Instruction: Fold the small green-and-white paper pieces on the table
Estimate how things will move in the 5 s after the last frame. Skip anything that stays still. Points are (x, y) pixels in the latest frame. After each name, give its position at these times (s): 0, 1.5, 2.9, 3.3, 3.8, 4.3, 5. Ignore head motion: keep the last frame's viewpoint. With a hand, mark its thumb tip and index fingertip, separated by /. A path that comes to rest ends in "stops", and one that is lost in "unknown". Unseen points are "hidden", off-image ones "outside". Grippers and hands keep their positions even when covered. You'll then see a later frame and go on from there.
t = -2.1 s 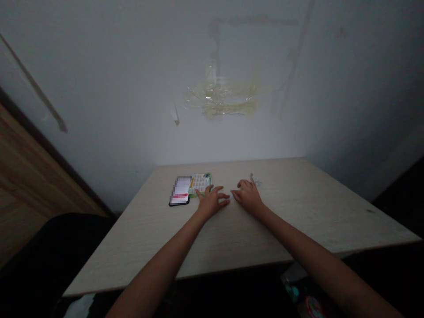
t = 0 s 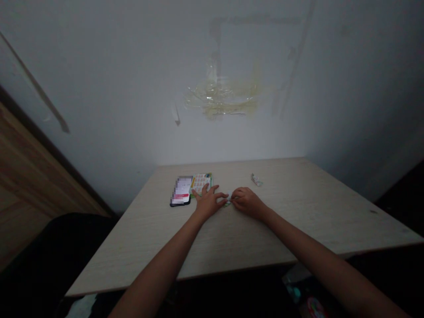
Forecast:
right hand: (233, 203)/(231, 204) (233, 202)/(233, 205) (230, 207)/(227, 209) (233, 202)/(231, 205) (233, 202)/(231, 204) (234, 202)/(231, 202) (234, 195)/(234, 195)

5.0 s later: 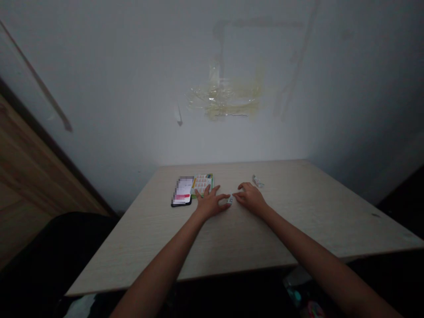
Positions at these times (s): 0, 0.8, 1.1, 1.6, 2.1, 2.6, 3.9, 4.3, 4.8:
small white folded paper piece: (231, 200) (232, 199) (232, 199) (232, 198) (231, 198) (232, 200) (231, 186) stops
left hand: (230, 206)/(229, 196) (228, 203)/(228, 197) (228, 203)/(229, 197) (228, 202)/(229, 197) (227, 201)/(228, 195) (227, 200)/(228, 198) (228, 186)/(227, 189) (230, 188)/(229, 188) (233, 189)/(230, 190)
right hand: (235, 196)/(235, 196) (236, 200)/(235, 201) (237, 196)/(236, 197) (236, 196)/(234, 194) (236, 199)/(235, 198) (237, 201)/(236, 199) (234, 188)/(234, 188) stops

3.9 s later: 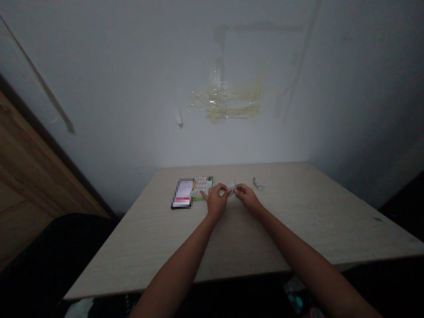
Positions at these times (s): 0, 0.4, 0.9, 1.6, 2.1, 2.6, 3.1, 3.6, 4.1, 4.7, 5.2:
right hand: (234, 191)/(234, 190) (234, 191)/(235, 192) (235, 193)/(234, 193) (234, 193)/(234, 195) (235, 194)/(234, 195) (234, 194)/(234, 196) (235, 195)/(234, 196) (235, 194)/(234, 195) (235, 194)/(235, 194) (240, 190)/(239, 188) (257, 189)/(257, 181)

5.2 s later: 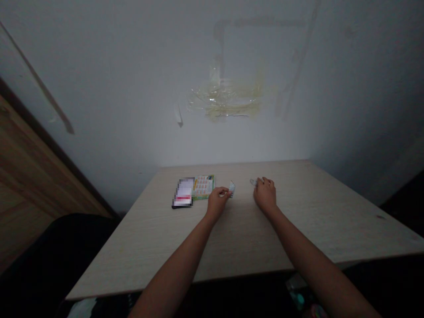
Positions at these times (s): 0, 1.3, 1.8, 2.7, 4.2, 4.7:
green-and-white printed paper strip: (254, 182) (244, 189) (240, 189) (237, 185) (234, 187) (234, 187)
right hand: (258, 187)/(258, 179) (244, 187)/(246, 187) (241, 191)/(242, 189) (241, 186)/(240, 180) (237, 190)/(234, 183) (236, 191)/(236, 180)

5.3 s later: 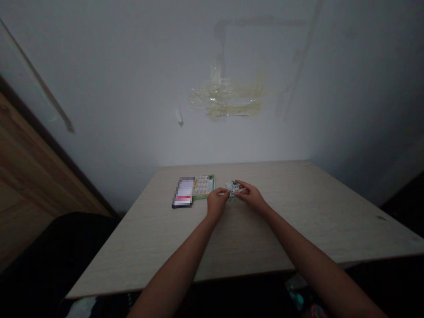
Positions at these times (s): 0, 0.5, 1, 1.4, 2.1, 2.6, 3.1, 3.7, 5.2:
right hand: (235, 194)/(235, 182) (237, 193)/(234, 182) (236, 193)/(234, 184) (236, 194)/(234, 183) (235, 195)/(233, 184) (237, 197)/(235, 188) (240, 196)/(237, 190) (240, 196)/(238, 186) (241, 196)/(238, 191)

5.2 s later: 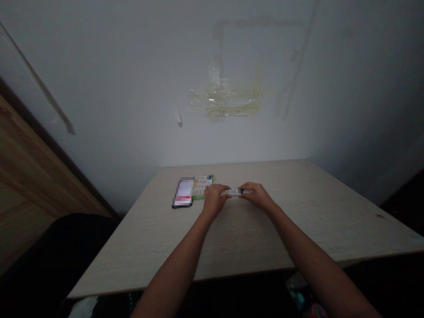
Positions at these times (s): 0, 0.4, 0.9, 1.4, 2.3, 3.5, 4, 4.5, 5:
small white folded paper piece: (234, 193) (234, 192) (233, 196) (234, 200) (234, 196) (233, 197) (234, 195) (235, 192) (251, 182)
green-and-white printed paper strip: (236, 193) (236, 192) (235, 196) (235, 200) (235, 196) (235, 197) (235, 195) (236, 192) (251, 181)
left hand: (230, 195)/(229, 189) (229, 196)/(230, 190) (231, 199)/(230, 192) (230, 200)/(230, 199) (229, 195)/(230, 194) (227, 197)/(229, 200) (227, 194)/(228, 197) (227, 190)/(227, 188) (230, 196)/(232, 195)
right hand: (240, 196)/(237, 191) (241, 196)/(238, 191) (241, 197)/(240, 196) (239, 199)/(238, 200) (239, 199)/(239, 198) (238, 194)/(238, 196) (237, 197)/(235, 193) (243, 192)/(240, 193) (255, 184)/(255, 186)

